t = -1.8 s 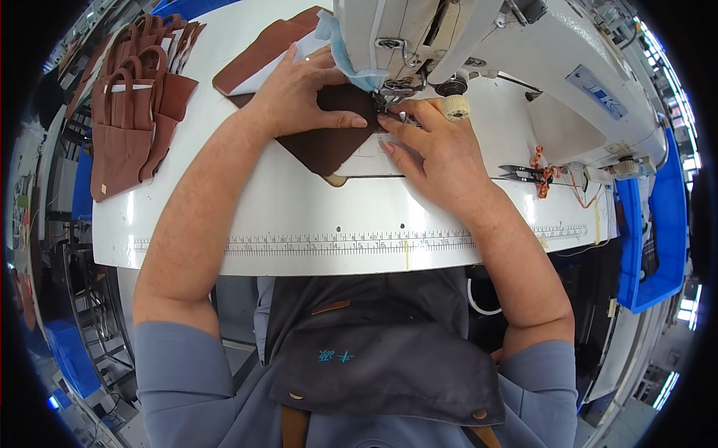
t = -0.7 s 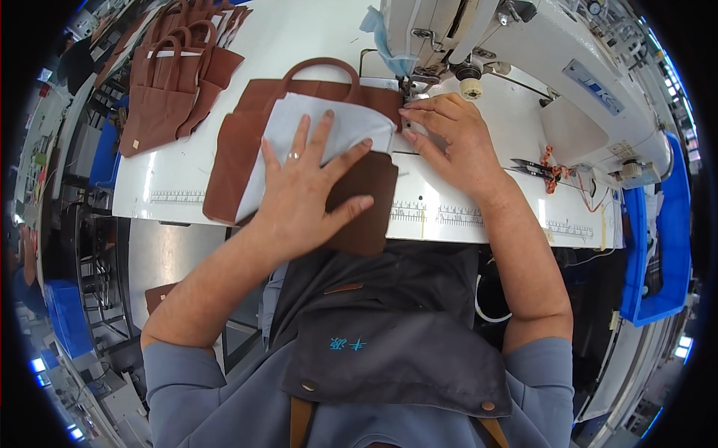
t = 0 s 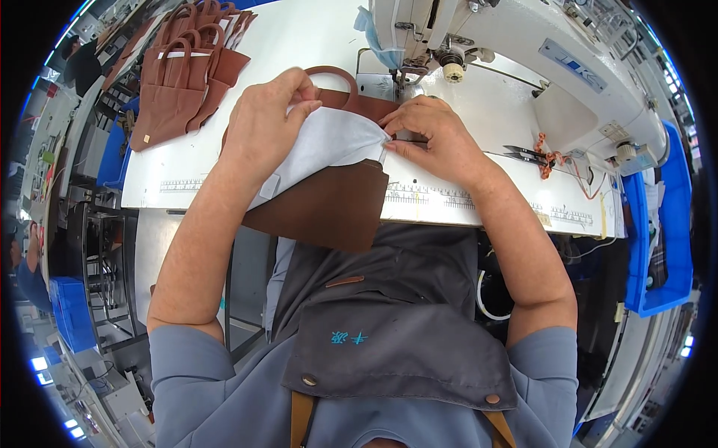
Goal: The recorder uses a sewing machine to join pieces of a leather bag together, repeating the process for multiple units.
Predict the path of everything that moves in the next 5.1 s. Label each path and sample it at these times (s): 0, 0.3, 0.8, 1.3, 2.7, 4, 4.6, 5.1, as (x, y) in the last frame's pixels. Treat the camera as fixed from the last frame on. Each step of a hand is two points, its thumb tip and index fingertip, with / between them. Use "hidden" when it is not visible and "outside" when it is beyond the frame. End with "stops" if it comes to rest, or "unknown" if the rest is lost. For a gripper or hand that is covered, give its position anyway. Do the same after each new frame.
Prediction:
brown leather bag panel with handle and white lining: (320, 162) (314, 166) (317, 178) (313, 180) (323, 191) (129, 334) (111, 310) (153, 327)
left hand: (315, 112)/(306, 99) (314, 127)/(309, 107) (363, 145)/(364, 126) (279, 106)/(278, 84) (306, 146)/(293, 140) (138, 289)/(150, 300) (123, 287)/(123, 280) (197, 354)/(192, 347)
right hand: (388, 148)/(389, 138) (384, 153)/(386, 143) (399, 152)/(400, 149) (406, 149)/(411, 148) (396, 179)/(434, 176) (442, 116)/(440, 127) (452, 111)/(450, 121) (450, 115)/(450, 125)

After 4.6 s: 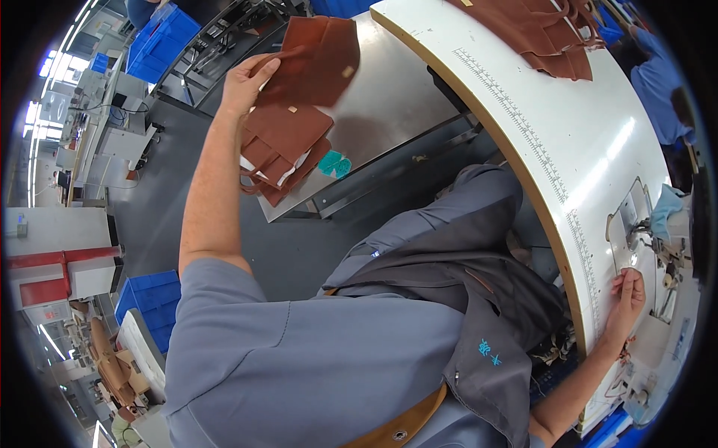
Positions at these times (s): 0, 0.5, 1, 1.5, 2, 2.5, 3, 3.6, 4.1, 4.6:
brown leather bag panel with handle and white lining: (314, 65) (281, 130) (265, 151) stops
brown leather bag panel with handle and white lining: (516, 22) (516, 22) (516, 22) (516, 22) (516, 22) (516, 22) (516, 22) (503, 5) stops
steel-topped side cart: (361, 110) (361, 110) (351, 99) (350, 101) (351, 123) (350, 133) (376, 117) stops
left hand: (276, 60)/(278, 55) (255, 179)/(257, 170) (382, 165)/(387, 128) (357, 167)/(383, 142) (356, 198)/(382, 169) (349, 216)/(376, 191) (417, 189)/(433, 170) (562, 60)/(540, 3) (558, 37)/(539, 6) (549, 44)/(542, 11)
right hand: (630, 273)/(622, 274) (627, 273)/(619, 276) (625, 273)/(618, 274) (623, 273)/(615, 275) (624, 276)/(616, 278) (622, 274)/(615, 276) (617, 270)/(611, 271) (611, 271)/(604, 274) (610, 269)/(604, 273) (562, 119)/(568, 100)

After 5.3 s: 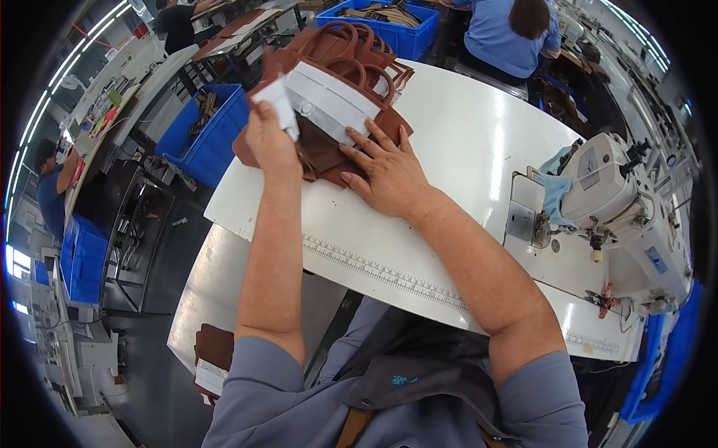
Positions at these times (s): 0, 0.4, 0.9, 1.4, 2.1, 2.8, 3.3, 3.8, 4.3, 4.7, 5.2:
brown leather bag panel with handle and white lining: (273, 110) (185, 151) (446, 302) (484, 331) (490, 346) (508, 353) (509, 359) (513, 364) (502, 337) (506, 310) (511, 299)
left hand: (257, 101)/(272, 94) (151, 165)/(170, 129) (466, 373)/(494, 353) (511, 282)/(523, 247) (532, 284)/(534, 268) (522, 303)/(524, 293) (508, 316)/(502, 310) (508, 327)/(500, 327) (520, 275)/(527, 253) (521, 234)/(520, 223) (521, 219)/(514, 205)
right hand: (347, 175)/(346, 144) (353, 169)/(353, 140) (488, 245)/(487, 229) (518, 276)/(532, 263) (518, 298)/(536, 285) (535, 307)/(546, 300) (535, 324)/(541, 321) (535, 331)/(542, 329) (538, 286)/(541, 281) (543, 251)/(540, 245) (541, 245)/(542, 240)

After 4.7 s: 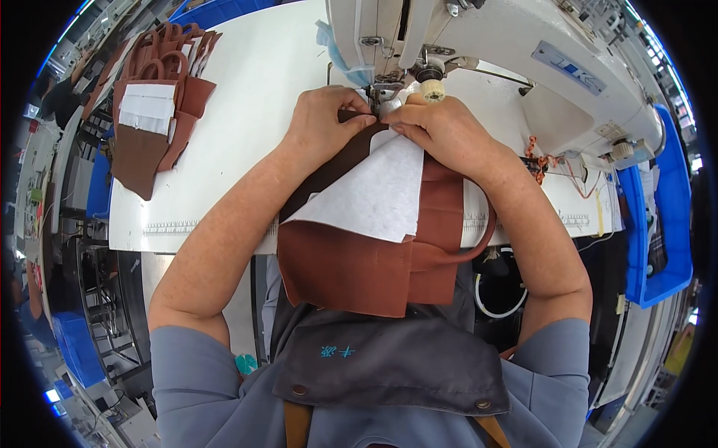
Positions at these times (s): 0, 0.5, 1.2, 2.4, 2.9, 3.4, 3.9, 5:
brown leather bag panel with handle and white lining: (374, 213) (374, 203) (371, 199) (301, 143) (298, 139) (296, 127) (296, 127) (295, 118)
left hand: (368, 121)/(363, 110) (363, 106)/(350, 96) (362, 99)/(358, 89) (366, 146)/(359, 106) (360, 162)/(371, 123) (351, 129)/(365, 112) (359, 129)/(366, 108) (365, 128)/(368, 120)
right hand: (398, 127)/(394, 123) (395, 122)/(399, 117) (394, 118)/(397, 111) (390, 158)/(391, 142) (398, 160)/(396, 137) (388, 147)/(392, 125) (387, 131)/(389, 123) (389, 131)/(390, 123)

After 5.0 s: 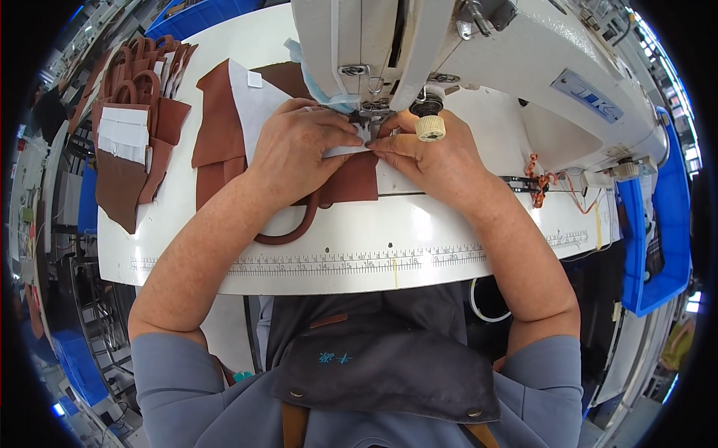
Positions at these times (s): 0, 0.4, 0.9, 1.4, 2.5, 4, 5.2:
brown leather bag panel with handle and white lining: (275, 143) (274, 130) (275, 129) (276, 127) (303, 256) (313, 253) (297, 274)
left hand: (351, 151)/(355, 142) (349, 134)/(354, 128) (348, 133)/(356, 129) (346, 130)/(352, 125) (257, 192)/(250, 196) (361, 306)/(328, 276) (305, 231)/(297, 178)
right hand: (378, 155)/(379, 145) (382, 150)/(386, 135) (430, 113)/(421, 114) (434, 91)/(418, 112) (398, 133)/(399, 136) (350, 195)/(359, 203) (336, 223)/(357, 219)

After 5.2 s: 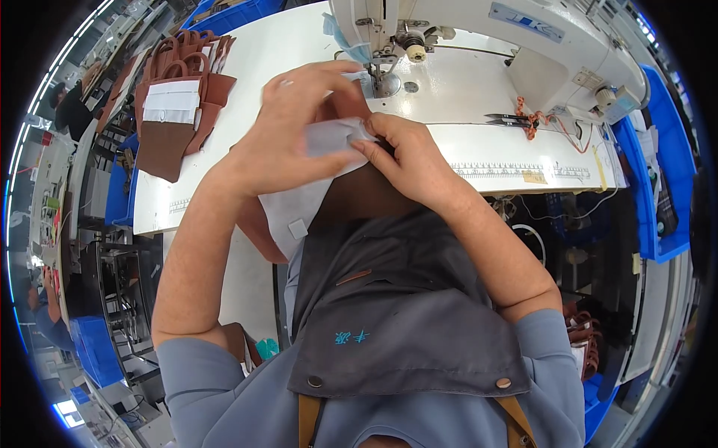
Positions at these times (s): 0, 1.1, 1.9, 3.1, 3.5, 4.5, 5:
brown leather bag panel with handle and white lining: (325, 185) (372, 210) (371, 205) (344, 232) (346, 229) (320, 173) (322, 166)
left hand: (333, 142)/(328, 101) (350, 174)/(336, 178) (336, 173)/(332, 170) (288, 202)/(288, 195) (310, 202)/(311, 194) (362, 119)/(360, 113) (371, 109)/(362, 100)
right hand: (358, 143)/(375, 143) (392, 181)/(404, 174) (390, 173)/(408, 172) (328, 198)/(349, 194) (346, 199)/(366, 196) (379, 151)/(378, 141) (388, 156)/(378, 139)

